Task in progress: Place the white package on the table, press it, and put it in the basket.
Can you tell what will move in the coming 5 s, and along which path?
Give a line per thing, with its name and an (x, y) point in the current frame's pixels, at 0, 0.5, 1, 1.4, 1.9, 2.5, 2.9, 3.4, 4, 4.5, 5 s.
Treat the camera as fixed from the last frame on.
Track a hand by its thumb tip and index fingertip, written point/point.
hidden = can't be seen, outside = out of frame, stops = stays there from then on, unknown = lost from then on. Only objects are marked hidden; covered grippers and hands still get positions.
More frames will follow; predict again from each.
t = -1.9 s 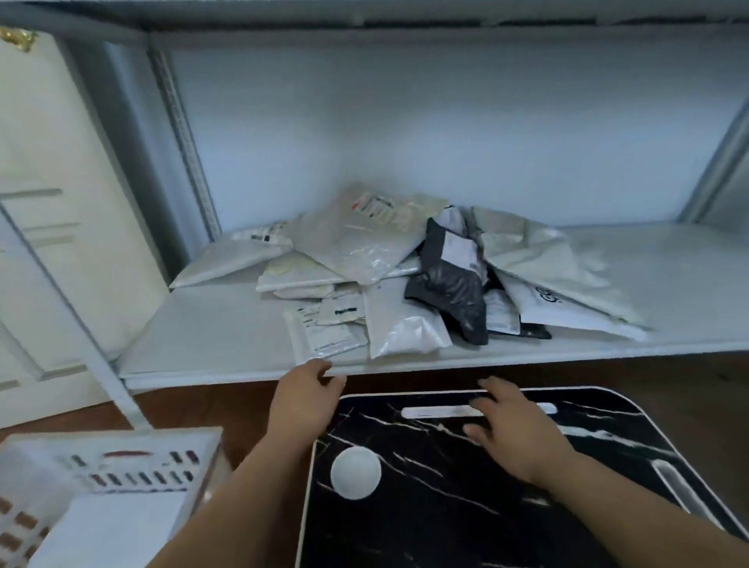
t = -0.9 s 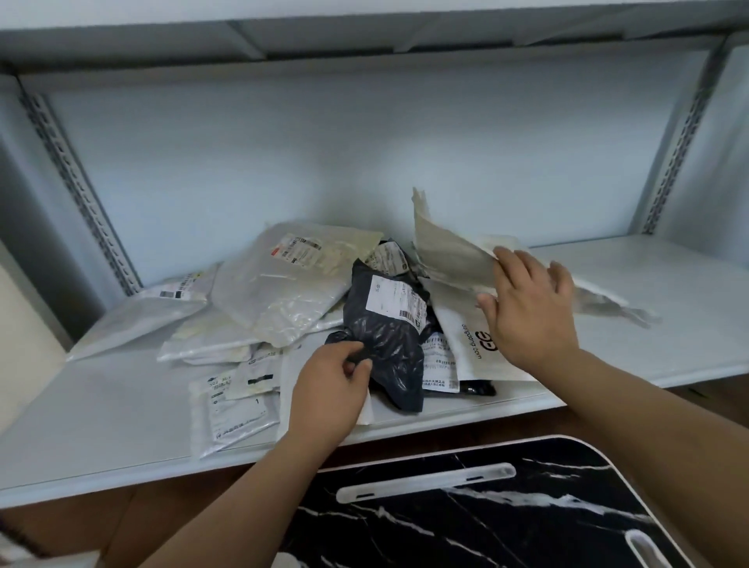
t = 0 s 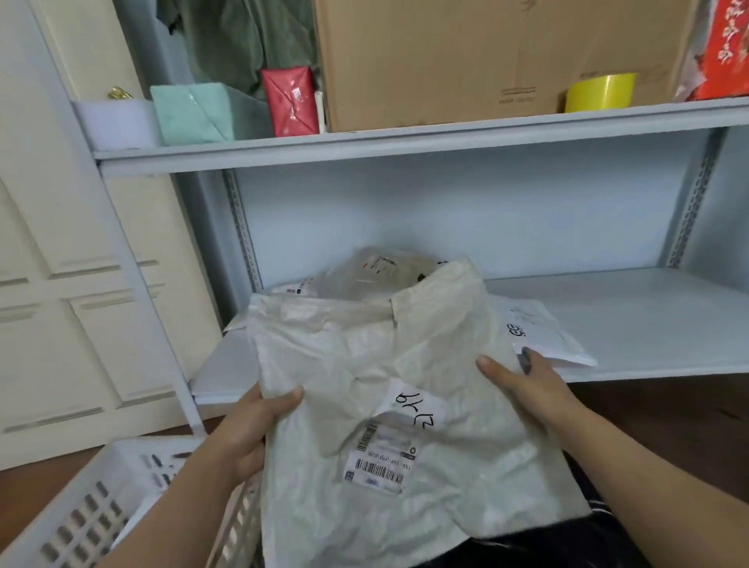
off-white mailer with handwritten label: (404, 416) (436, 517) (454, 504) (449, 507) (446, 507) (443, 496) (444, 499) (444, 493) (447, 511) (450, 519) (449, 506)
left hand: (305, 393)/(309, 378) (339, 429)/(303, 413) (340, 428)/(351, 438) (355, 423)/(330, 417) (439, 499)/(426, 473) (438, 501)/(428, 480) (431, 504)/(423, 480) (434, 508)/(426, 479) (454, 521)/(438, 481) outside/(409, 541) (434, 517)/(416, 474)
right hand: (472, 353)/(509, 348) (523, 434)/(516, 460) (534, 411)/(533, 436) (514, 429)/(535, 422) (445, 510)/(453, 473) (445, 513)/(452, 484) (421, 467)/(412, 452) (486, 455)/(501, 433) outside/(497, 543) outside/(499, 525) (456, 514)/(463, 466)

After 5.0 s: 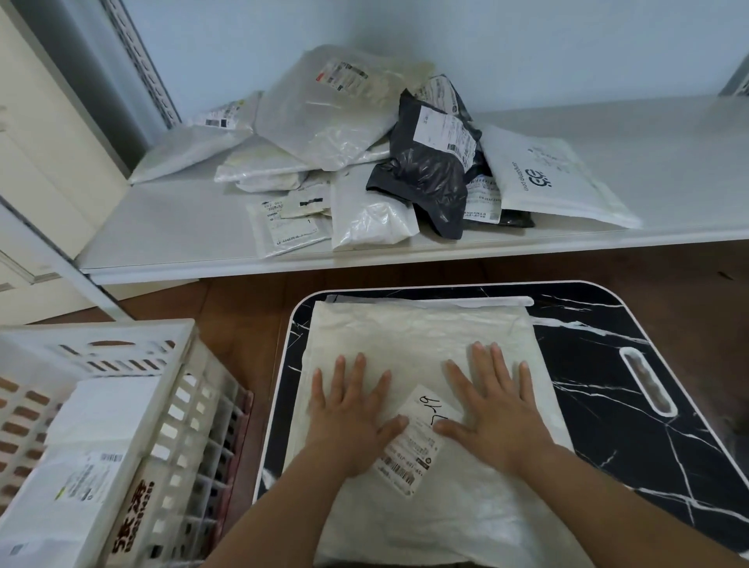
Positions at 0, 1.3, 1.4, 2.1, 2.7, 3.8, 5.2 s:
off-white mailer with handwritten label: (427, 422) (432, 459) (422, 466) outside outside outside hidden
left hand: (406, 414)/(387, 363) (353, 438)/(345, 424) (334, 434)/(330, 412) outside outside (156, 550)/(106, 522) (329, 213)/(322, 210)
right hand: (435, 420)/(446, 355) (528, 445)/(547, 442) (536, 455)/(536, 436) (42, 384)/(123, 298) (69, 509)/(94, 463) (68, 518)/(93, 465) (443, 268)/(454, 239)

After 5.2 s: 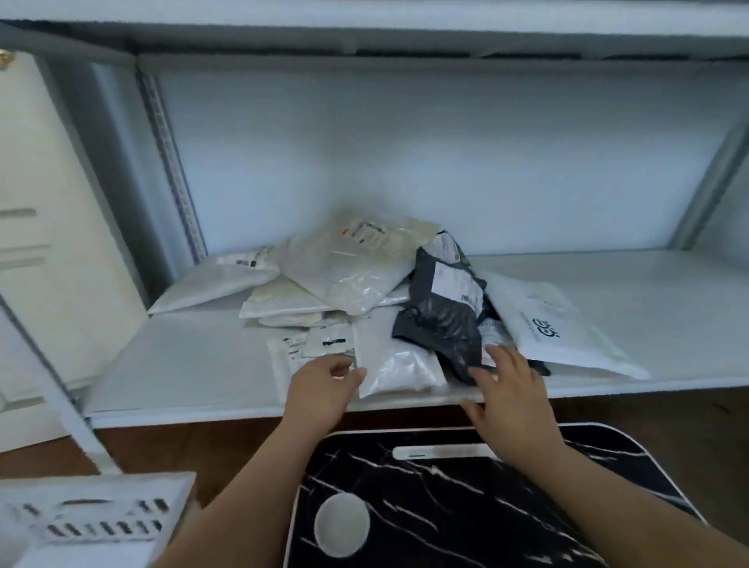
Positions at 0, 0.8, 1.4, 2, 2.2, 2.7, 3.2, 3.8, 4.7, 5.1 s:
glossy white mailer with red-marked label: (355, 260) (382, 215) (457, 502) outside outside outside outside outside stops
left hand: (362, 367)/(352, 360) (373, 206)/(370, 203) (292, 528)/(321, 524) (270, 525)/(273, 519) (338, 487)/(324, 440) outside/(438, 552) outside/(437, 542) outside/(437, 542) outside/(434, 544) outside/(432, 547)
right hand: (472, 422)/(480, 391) (451, 356)/(458, 351) (743, 419)/(639, 440) outside outside/(629, 552) outside/(468, 552) outside/(467, 550) outside/(465, 550) outside/(464, 552) outside/(462, 553)

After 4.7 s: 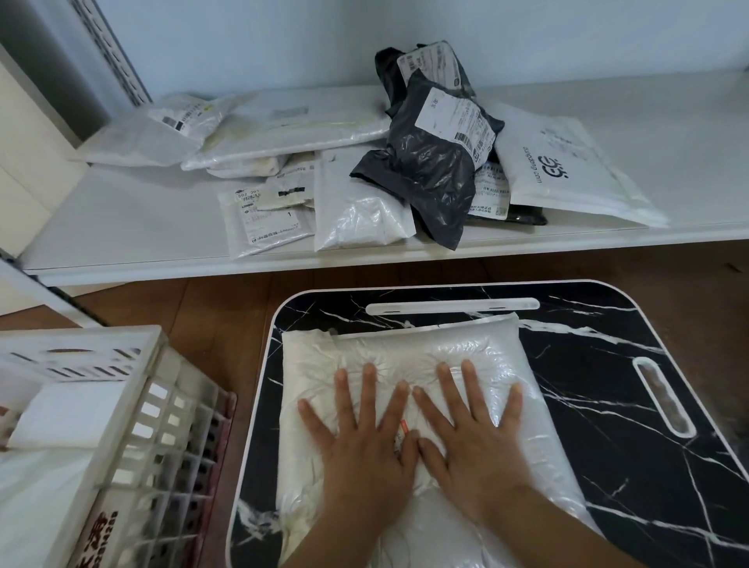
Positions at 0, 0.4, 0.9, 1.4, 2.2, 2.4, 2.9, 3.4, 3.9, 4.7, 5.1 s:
glossy white mailer with red-marked label: (419, 443) (419, 438) (420, 437) (414, 438) (410, 420) (417, 435) (456, 464) (432, 407) (417, 407) (417, 392) (434, 455)
left hand: (411, 430)/(397, 385) (408, 431)/(396, 387) (409, 430)/(396, 387) (405, 420)/(392, 391) (385, 397)/(371, 365) (383, 394)/(361, 348) (331, 384)/(310, 345) (391, 429)/(381, 391) (378, 386)/(363, 357) (389, 387)/(367, 336) (339, 409)/(314, 408)
right hand: (423, 435)/(426, 391) (422, 436)/(425, 392) (421, 435)/(422, 392) (422, 431)/(420, 398) (431, 384)/(450, 335) (470, 408)/(483, 353) (547, 445)/(580, 440) (376, 490)/(400, 429) (401, 398)/(413, 360) (413, 401)/(425, 344) (422, 479)/(436, 404)

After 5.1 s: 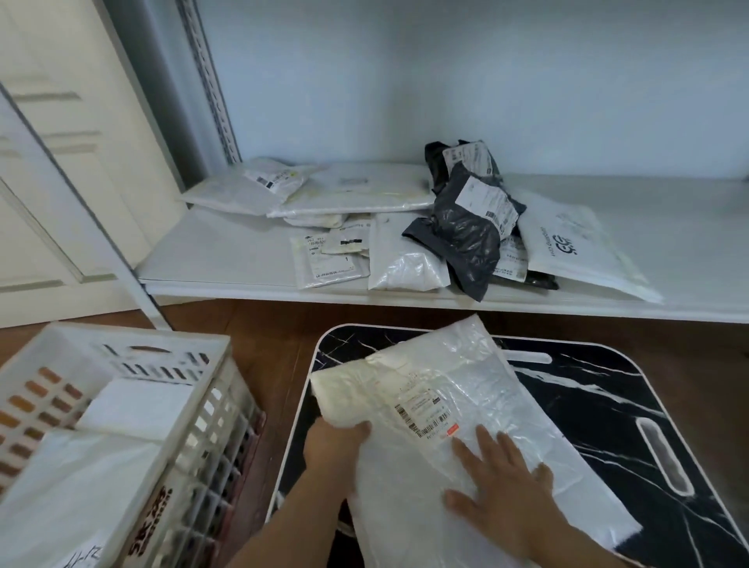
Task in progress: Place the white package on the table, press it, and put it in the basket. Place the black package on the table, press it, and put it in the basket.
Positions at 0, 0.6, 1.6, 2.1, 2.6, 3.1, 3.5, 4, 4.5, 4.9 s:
glossy white mailer with red-marked label: (456, 457) (361, 417) (48, 482) (48, 494) (53, 482) (104, 441) stops
black mailer with white label: (470, 228) (470, 228) (470, 228) (470, 228) (470, 228) (470, 228) (470, 228) (483, 212) (439, 338) (442, 459)
left hand: (372, 423)/(349, 421) (239, 296)/(251, 273) outside (184, 438)/(159, 402) (184, 447)/(188, 421) (213, 329)/(201, 322) (392, 251)/(383, 239) (465, 195)/(462, 193) (426, 253)/(430, 228) (358, 401)/(372, 393)
right hand: (442, 488)/(456, 432) (477, 438)/(491, 402) (104, 450)/(128, 421) (124, 477)/(143, 426) (134, 450)/(133, 427) (308, 378)/(324, 356) (477, 324)/(484, 313) (511, 323)/(512, 309) (544, 340)/(488, 349) (507, 387)/(500, 414)

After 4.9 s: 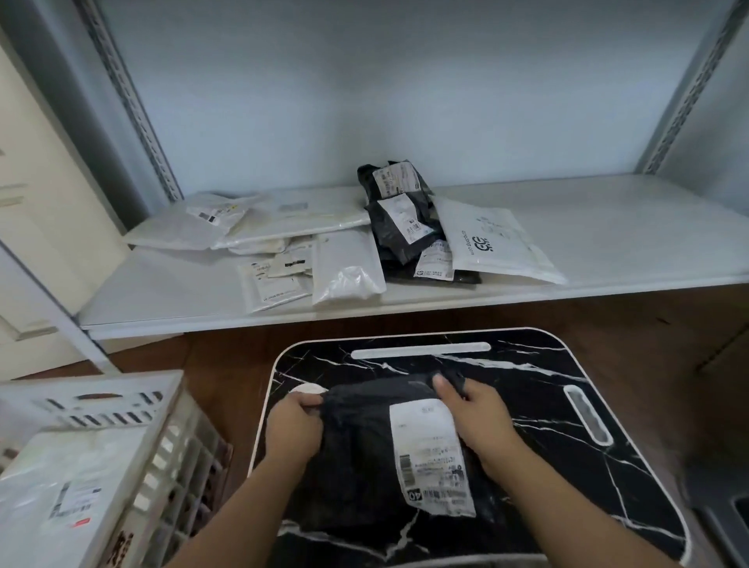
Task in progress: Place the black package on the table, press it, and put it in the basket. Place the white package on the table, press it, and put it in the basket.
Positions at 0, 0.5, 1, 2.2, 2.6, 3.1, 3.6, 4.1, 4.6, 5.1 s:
black mailer with white label: (396, 451) (393, 453) (386, 466) (385, 470) (386, 470) (343, 456) (17, 423) (121, 474) (108, 488) (94, 438)
left hand: (311, 409)/(323, 400) (374, 412)/(367, 400) (390, 460)/(383, 429) (376, 477)/(355, 421) (371, 506)/(329, 416) (330, 450)/(325, 435) (18, 447)/(31, 442) (127, 486)/(64, 462) (127, 471)/(142, 451) (220, 309)/(219, 305)
right hand: (437, 372)/(433, 397) (410, 413)/(408, 387) (398, 447)/(401, 417) (412, 495)/(432, 423) (414, 464)/(453, 418) (346, 438)/(367, 428) (213, 383)/(221, 369) (201, 426)/(207, 418) (231, 422)/(235, 418) (341, 353)/(345, 354)

